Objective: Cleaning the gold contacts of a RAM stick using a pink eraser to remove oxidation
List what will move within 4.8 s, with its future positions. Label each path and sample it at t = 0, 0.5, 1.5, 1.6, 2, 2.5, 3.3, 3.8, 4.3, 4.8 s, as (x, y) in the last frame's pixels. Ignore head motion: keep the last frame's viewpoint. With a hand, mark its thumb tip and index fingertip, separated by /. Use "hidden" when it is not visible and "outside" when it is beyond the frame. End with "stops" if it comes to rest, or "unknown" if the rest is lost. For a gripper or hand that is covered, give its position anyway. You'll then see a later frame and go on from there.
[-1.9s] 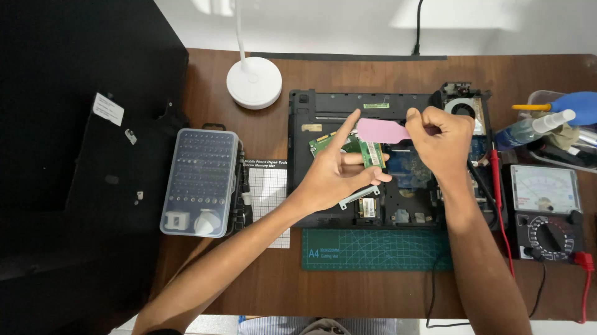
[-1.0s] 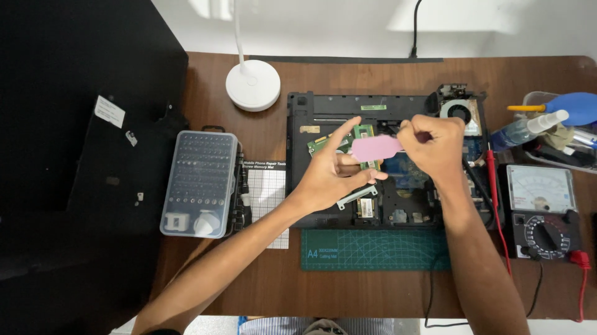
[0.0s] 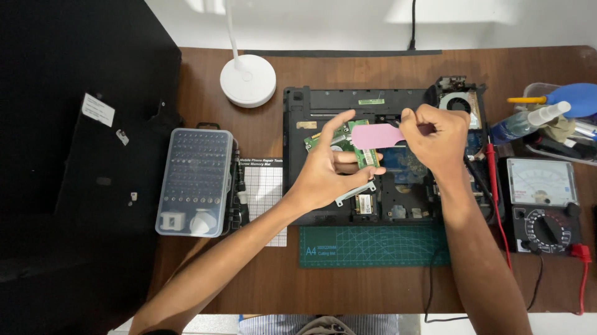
pink brush: (384, 135) (386, 132) (386, 134) (383, 144) (384, 141) (381, 147) (384, 140) (385, 136) (385, 129) (384, 135)
left hand: (369, 175)/(353, 122) (375, 176)/(363, 121) stops
right hand: (413, 103)/(425, 140) (415, 104)/(431, 138) (412, 105)/(427, 136) (404, 113)/(418, 141) (411, 107)/(425, 144) (407, 110)/(421, 143) (412, 112)/(427, 140) (414, 110)/(423, 135) stops

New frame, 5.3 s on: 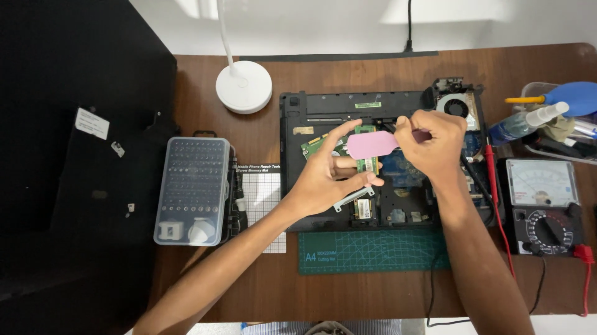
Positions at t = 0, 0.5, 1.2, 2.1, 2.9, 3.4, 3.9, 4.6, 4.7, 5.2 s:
pink brush: (380, 143) (381, 147) (374, 154) (372, 139) (378, 137) (373, 139) (368, 138) (368, 131) (370, 118) (373, 131)
green RAM stick: (367, 152) (367, 151) (366, 152) (366, 148) (364, 150) (360, 148) (356, 134) (355, 135) (354, 136) (357, 140)
left hand: (371, 181)/(362, 127) (373, 181)/(361, 124) (372, 182)/(360, 124) (372, 176)/(359, 121) (370, 176)/(355, 125) (371, 176)/(351, 122) (361, 164)/(340, 113) (360, 157)/(363, 133) (361, 157)/(366, 140) (363, 163)/(366, 131)
right hand: (409, 110)/(420, 146) (404, 113)/(421, 146) (397, 122)/(413, 148) (403, 111)/(413, 144) (413, 113)/(418, 140) (398, 112)/(415, 133) (384, 131)/(399, 137) (390, 128)/(385, 141) (394, 115)/(389, 128) (394, 130)/(391, 140)

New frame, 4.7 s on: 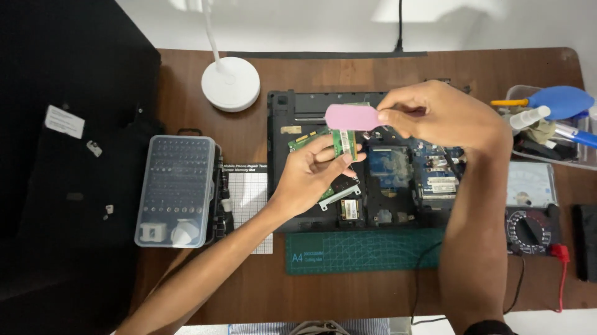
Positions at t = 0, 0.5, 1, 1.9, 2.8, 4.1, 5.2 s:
pink brush: (359, 118) (362, 132) (364, 134) (366, 138) (366, 129) (374, 117) (366, 158)
left hand: (350, 158)/(355, 140) (352, 163)/(355, 132) (352, 165)/(356, 132) (352, 173)/(337, 116) (353, 171)/(338, 118) (351, 169)/(335, 116) (356, 181)/(337, 118)
right hand: (384, 116)/(378, 128) (383, 131)/(380, 141) (383, 129)/(385, 147) (382, 134)/(412, 155) (386, 124)/(396, 146) (392, 117)/(398, 131) (379, 154)/(404, 171)

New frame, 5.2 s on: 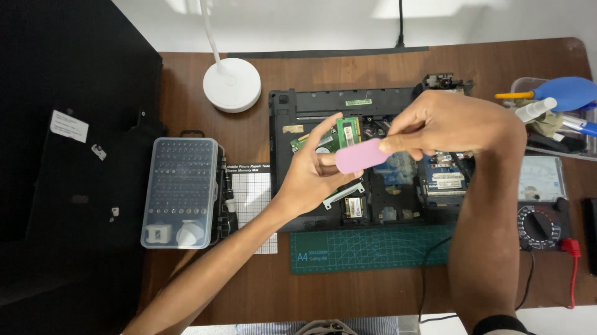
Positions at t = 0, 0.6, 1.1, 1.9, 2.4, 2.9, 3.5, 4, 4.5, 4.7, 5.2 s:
pink brush: (368, 154) (370, 150) (378, 138) (376, 120) (374, 118) (374, 128) (367, 140) (370, 123) (378, 143) (376, 143) (373, 124)
right hand: (381, 149)/(407, 166) (387, 142)/(392, 156) (392, 133)/(402, 148) (399, 116)/(395, 118) (395, 113)/(392, 121) (395, 122)/(407, 144) (387, 135)/(402, 156) (387, 120)/(395, 129) (392, 140)/(405, 152) (389, 140)/(407, 153) (386, 123)/(405, 138)

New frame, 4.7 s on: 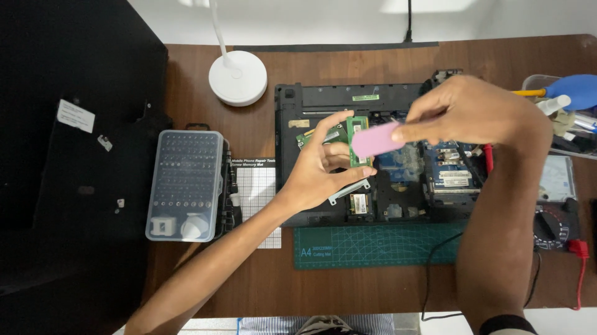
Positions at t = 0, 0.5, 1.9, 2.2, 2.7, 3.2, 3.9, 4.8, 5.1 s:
pink brush: (383, 139) (380, 119) (382, 132) (383, 147) (383, 130) (391, 121) (376, 148) (379, 135) (378, 145)
right hand: (396, 136)/(414, 149) (394, 118)/(412, 134) (391, 131)/(381, 127) (373, 149)/(385, 155) (381, 137)/(391, 143) (394, 131)/(395, 127) (376, 157)/(407, 148) (377, 143)/(386, 151) (377, 151)/(402, 168)

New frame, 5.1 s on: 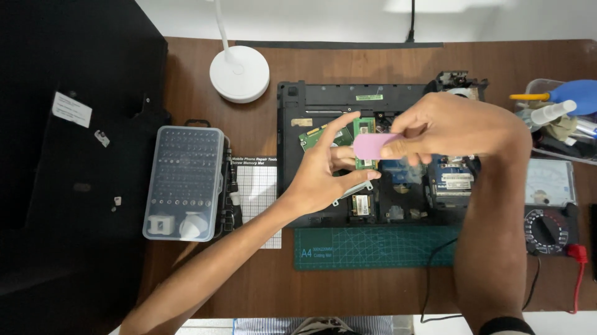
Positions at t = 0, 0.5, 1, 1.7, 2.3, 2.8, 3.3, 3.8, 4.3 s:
pink brush: (384, 146) (391, 154) (392, 123) (386, 142) (394, 148) (388, 155) (385, 134) (384, 129) (388, 124)
right hand: (383, 152)/(408, 170) (392, 161)/(442, 170) (390, 127)/(453, 134) (385, 149)/(445, 147) (396, 152)/(445, 160) (386, 164)/(434, 172) (381, 139)/(434, 149) (388, 131)/(422, 154) (392, 127)/(438, 134)

